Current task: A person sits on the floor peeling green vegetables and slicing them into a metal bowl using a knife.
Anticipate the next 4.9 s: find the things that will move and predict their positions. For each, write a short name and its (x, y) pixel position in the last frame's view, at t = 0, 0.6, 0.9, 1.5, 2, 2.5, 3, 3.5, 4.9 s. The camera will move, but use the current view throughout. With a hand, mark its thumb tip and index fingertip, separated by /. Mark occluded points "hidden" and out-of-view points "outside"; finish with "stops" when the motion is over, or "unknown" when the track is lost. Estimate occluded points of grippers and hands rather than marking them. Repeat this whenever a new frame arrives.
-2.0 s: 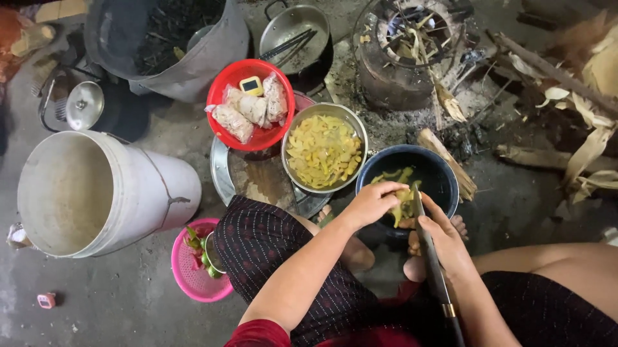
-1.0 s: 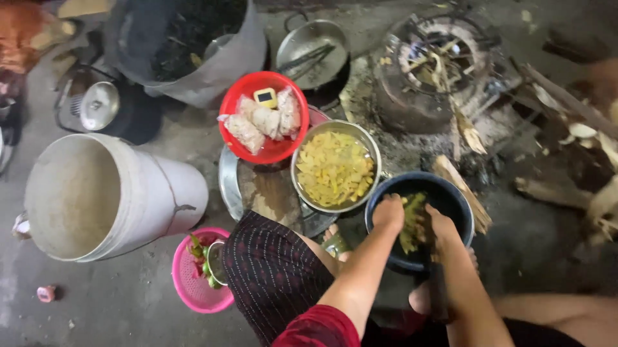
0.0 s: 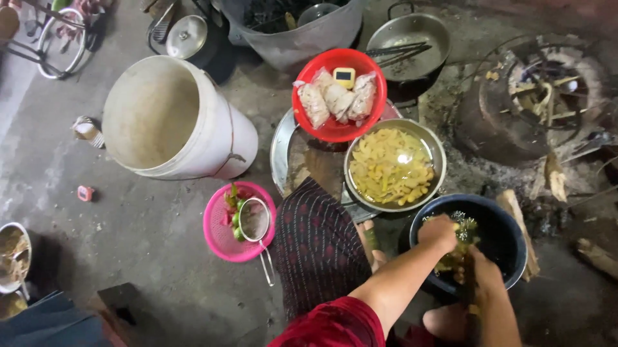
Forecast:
large kitchen knife: (471, 294) (504, 324) (508, 330) (509, 326) (512, 326) (514, 328) (507, 331) (505, 325) (501, 326)
left hand: (446, 238)/(446, 229) (481, 252)/(478, 243) (476, 251)/(474, 243) (480, 251)/(478, 231) (473, 247)/(484, 227) (474, 253)/(481, 238) (475, 252)/(473, 243) (479, 259)/(483, 234) (475, 254)/(482, 233)
right hand: (472, 247)/(463, 255) (509, 264)/(490, 262) (515, 269)/(477, 272) (521, 272)/(490, 272) (523, 272)/(488, 272) (529, 271)/(497, 267) (516, 272)/(502, 245) (522, 269)/(507, 246) (513, 268)/(498, 242)

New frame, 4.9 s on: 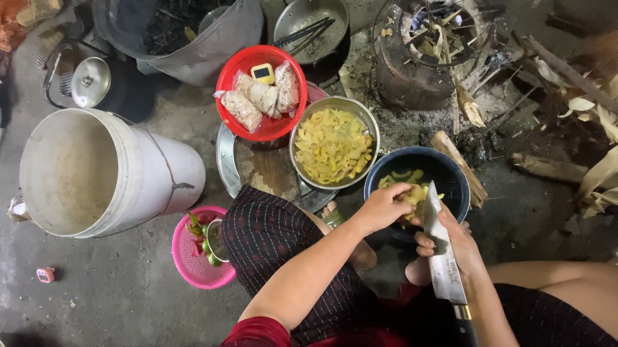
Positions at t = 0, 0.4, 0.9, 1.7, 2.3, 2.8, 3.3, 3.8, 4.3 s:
branched yellow ginger piece: (416, 197) (413, 198) (415, 195) (411, 188) (407, 191) (404, 190) (408, 189) (405, 190) (403, 184)
left hand: (410, 211)/(413, 189) (407, 199)/(416, 189) (410, 210)/(417, 187) (416, 191)/(405, 193) (407, 185)/(403, 198) (401, 182)/(401, 194) (409, 191)/(410, 190) (407, 190)/(403, 183) (402, 197)/(402, 163)
right hand: (441, 212)/(426, 193) (431, 211)/(421, 192) (440, 208)/(428, 193) (440, 210)/(421, 204) (445, 208)/(426, 202) (443, 208)/(423, 204) (442, 209)/(425, 197) (439, 210)/(423, 206) (440, 211)/(430, 194)

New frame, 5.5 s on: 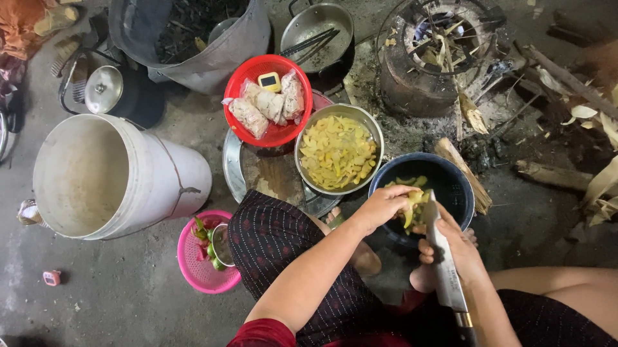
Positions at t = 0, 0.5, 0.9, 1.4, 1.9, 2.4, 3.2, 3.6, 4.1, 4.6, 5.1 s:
left hand: (405, 206)/(419, 192) (409, 200)/(415, 193) (407, 203)/(416, 195) (408, 205)/(418, 197) (408, 204)/(418, 198) (410, 217)/(416, 196) (413, 217)/(416, 194) (407, 215)/(416, 197) (406, 204)/(405, 172) (406, 199)/(405, 176) (408, 208)/(417, 195)
right hand: (438, 221)/(432, 200) (443, 220)/(436, 200) (429, 223)/(418, 204) (434, 220)/(419, 209) (445, 218)/(431, 215) (432, 222)/(420, 207) (435, 224)/(427, 203) (436, 224)/(429, 205) (435, 227)/(427, 206) (442, 223)/(433, 205) (440, 220)/(432, 200)

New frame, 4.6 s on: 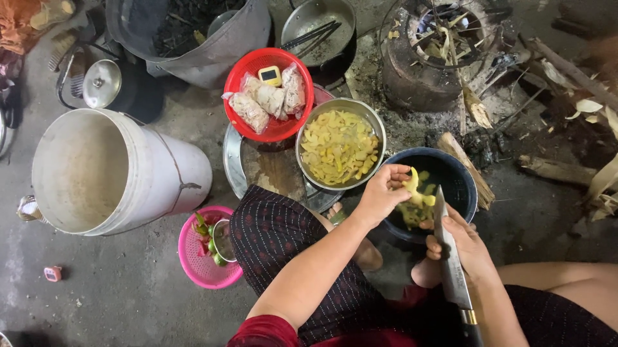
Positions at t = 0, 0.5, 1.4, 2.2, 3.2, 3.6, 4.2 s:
large kitchen knife: (454, 270) (449, 265) (452, 264) (450, 267) (450, 269) (449, 263) (435, 261)
left hand: (408, 194)/(408, 171) (411, 204)/(420, 190) (407, 201)/(413, 192) (407, 188)/(399, 176) (408, 193)/(409, 195) (410, 199)/(408, 202) (357, 163)/(355, 165)
right hand: (445, 218)/(436, 200) (444, 215)/(435, 194) (445, 211)/(431, 199) (443, 215)/(434, 201) (444, 216)/(426, 210) (443, 210)/(426, 216) (423, 205)/(420, 219)

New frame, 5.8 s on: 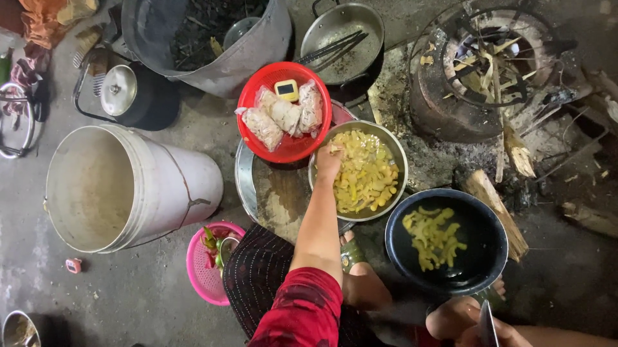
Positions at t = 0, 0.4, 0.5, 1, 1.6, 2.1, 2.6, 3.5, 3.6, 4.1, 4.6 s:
large kitchen knife: (490, 330) (486, 331) (486, 331) (486, 334) (485, 335) (486, 336) (487, 333) (493, 334) (492, 335) (490, 332) (469, 314)
left hand: (341, 153)/(342, 148) (336, 159)/(333, 150) (335, 159)/(331, 150) (327, 151)/(330, 161) (334, 167)/(327, 155) (333, 165)/(329, 152) (327, 165)/(326, 165) (337, 161)/(336, 161) (340, 162)/(341, 158) (345, 152)/(347, 146) (364, 143)/(367, 135)
right hand: (487, 343)/(472, 306) (486, 320)/(461, 309) (489, 319)/(463, 309) (490, 335)/(468, 315) outside/(470, 317) outside/(477, 318) (479, 338)/(468, 309) outside/(473, 310) outside/(473, 310) (484, 345)/(473, 308) (460, 328)/(472, 288)

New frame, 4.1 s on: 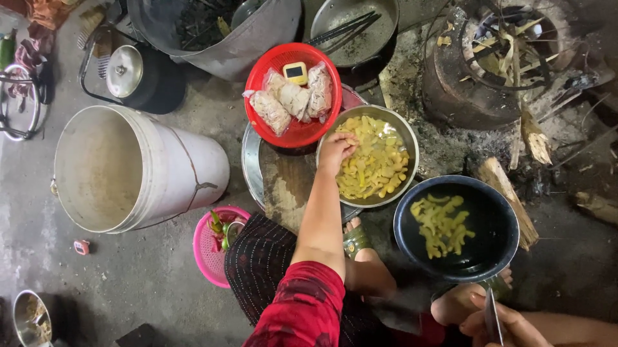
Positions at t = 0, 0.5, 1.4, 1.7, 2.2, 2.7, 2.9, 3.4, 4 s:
large kitchen knife: (492, 322) (473, 303) (460, 294) (458, 291) (456, 288) stops
left hand: (349, 142)/(351, 136) (369, 132)/(373, 124) (451, 231)/(460, 228) (449, 232)/(460, 229) (452, 239)/(461, 235) (446, 243)/(457, 234) (448, 240)/(456, 227) stops
right hand: (486, 334)/(476, 298) (464, 316)/(477, 277) (445, 292)/(481, 246) (445, 291)/(471, 245) (443, 282)/(465, 241) (445, 280)/(463, 242) (443, 281)/(462, 240) (444, 280)/(461, 239) (447, 280)/(469, 238)

